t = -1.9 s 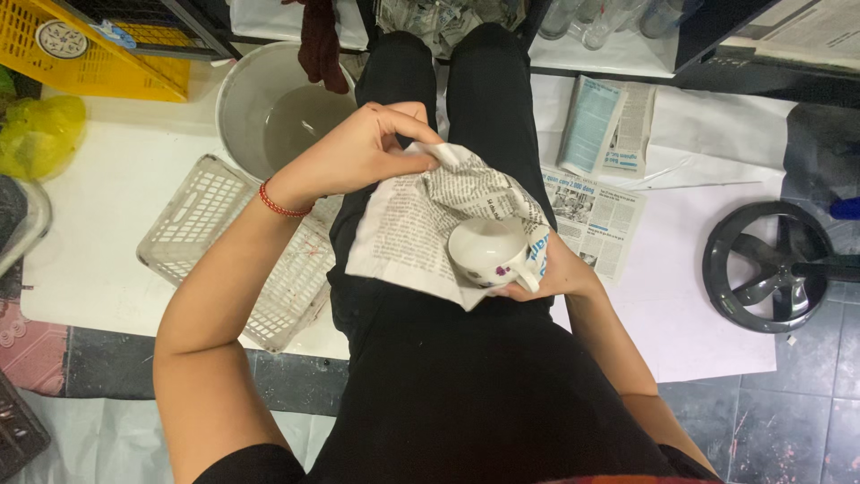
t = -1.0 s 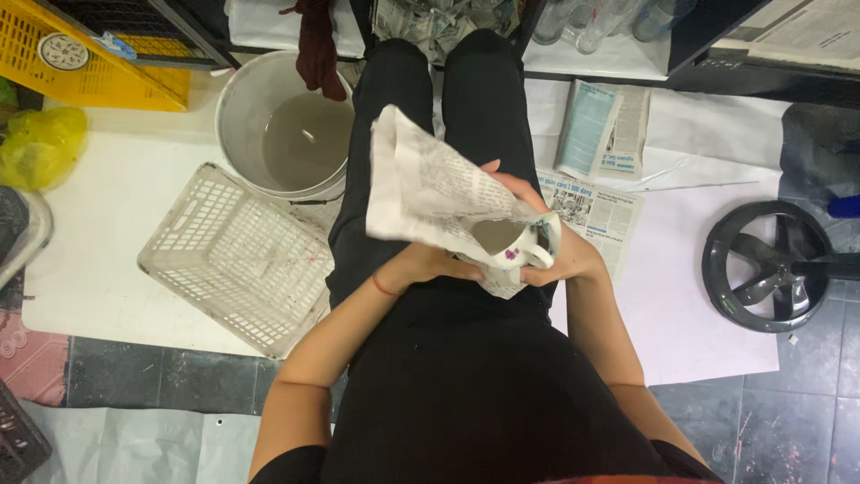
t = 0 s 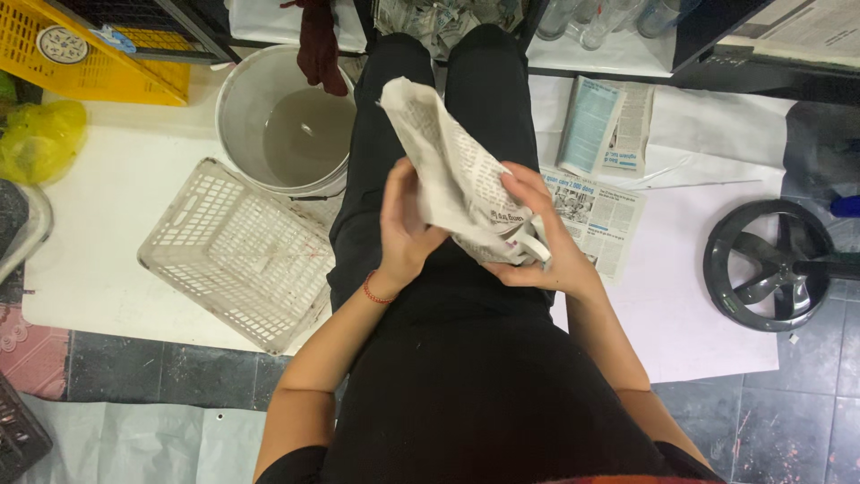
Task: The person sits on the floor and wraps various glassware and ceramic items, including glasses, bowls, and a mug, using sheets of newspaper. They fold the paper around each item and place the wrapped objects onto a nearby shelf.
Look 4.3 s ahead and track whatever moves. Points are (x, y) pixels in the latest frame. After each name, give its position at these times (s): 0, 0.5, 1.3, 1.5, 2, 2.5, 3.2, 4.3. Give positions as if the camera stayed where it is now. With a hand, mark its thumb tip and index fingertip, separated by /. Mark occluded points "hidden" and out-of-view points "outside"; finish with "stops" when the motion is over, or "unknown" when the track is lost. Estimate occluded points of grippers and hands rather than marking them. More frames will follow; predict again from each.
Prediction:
white mug with purple flowers: (511, 238) (515, 236) (511, 240) (510, 241) (507, 244) (505, 239) (514, 192) (469, 133)
small newspaper sheet: (460, 177) (470, 197) (477, 205) (487, 211) (491, 245) (504, 239) (514, 192) (467, 134)
left hand: (451, 230)/(427, 169) (458, 249)/(437, 194) (473, 245)/(470, 227) (470, 251)/(473, 238) (462, 237)/(463, 203) (481, 258)/(485, 249) (503, 215)/(519, 183) (491, 187)/(456, 86)
right hand: (488, 273)/(501, 183) (493, 284)/(506, 187) (484, 273)/(489, 198) (481, 274)/(482, 208) (502, 288)/(512, 234) (483, 278)/(502, 201) (489, 229)/(526, 147) (508, 168)/(526, 149)

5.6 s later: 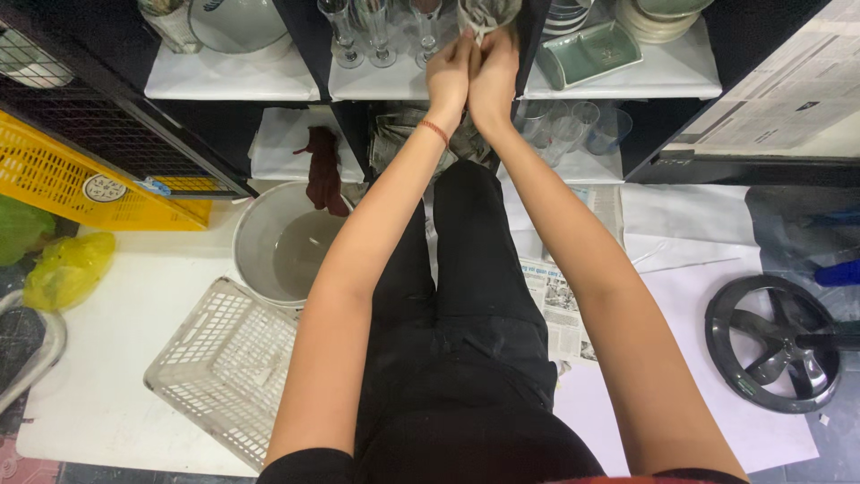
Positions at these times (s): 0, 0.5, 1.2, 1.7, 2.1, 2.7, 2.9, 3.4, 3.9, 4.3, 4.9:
small newspaper sheet: (488, 13) (465, 9) hidden hidden hidden hidden hidden hidden hidden hidden hidden
large newspaper sheet with blue headline: hidden hidden (394, 116) (400, 131) (402, 127) (413, 158) (419, 194) (441, 201) (412, 250) (410, 240) (414, 241)
left hand: (467, 36)/(477, 49) (471, 30)/(476, 33) (382, 143)/(388, 129) (389, 119)/(386, 139) (396, 123)/(389, 140) (386, 167)/(383, 159) (379, 181)/(370, 182) (406, 258)/(385, 205) (336, 231)/(337, 228) (324, 262)/(322, 219) (342, 271)/(349, 257)
right hand: (477, 43)/(487, 49) outside (447, 140)/(440, 129) (429, 157)/(430, 144) (426, 153)/(430, 144) (441, 171)/(434, 153) (467, 176)/(465, 169) (498, 174)/(479, 175) (494, 214)/(477, 217) (472, 228)/(473, 191) (479, 210)/(464, 212)

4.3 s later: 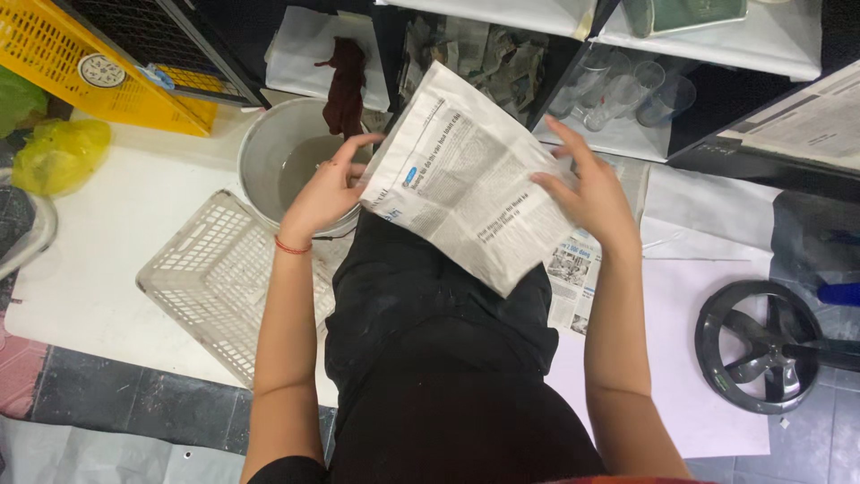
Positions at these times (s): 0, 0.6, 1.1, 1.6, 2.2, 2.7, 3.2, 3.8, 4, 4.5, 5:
large newspaper sheet with blue headline: (466, 177) (468, 180) (461, 189) (407, 194) (396, 190) (367, 201) (353, 168) (365, 173) (366, 184) (393, 198) (447, 192)
white bowl with blue pattern: hidden hidden hidden hidden hidden hidden hidden (345, 27) (409, 97) (457, 165) (450, 197)
left hand: (371, 185)/(376, 138) (385, 198)/(394, 185) (375, 181)/(376, 171) (291, 167)/(307, 154) (484, 225)/(473, 168) (466, 190)/(461, 154) (354, 131)/(385, 124) (473, 185)/(459, 135) (487, 215)/(476, 171) (528, 231)/(526, 223) (512, 294)/(529, 272)
right hand: (537, 176)/(545, 136) (547, 158)/(525, 158) (551, 165)/(530, 163) (540, 176)/(524, 169) (477, 167)/(478, 126) unknown

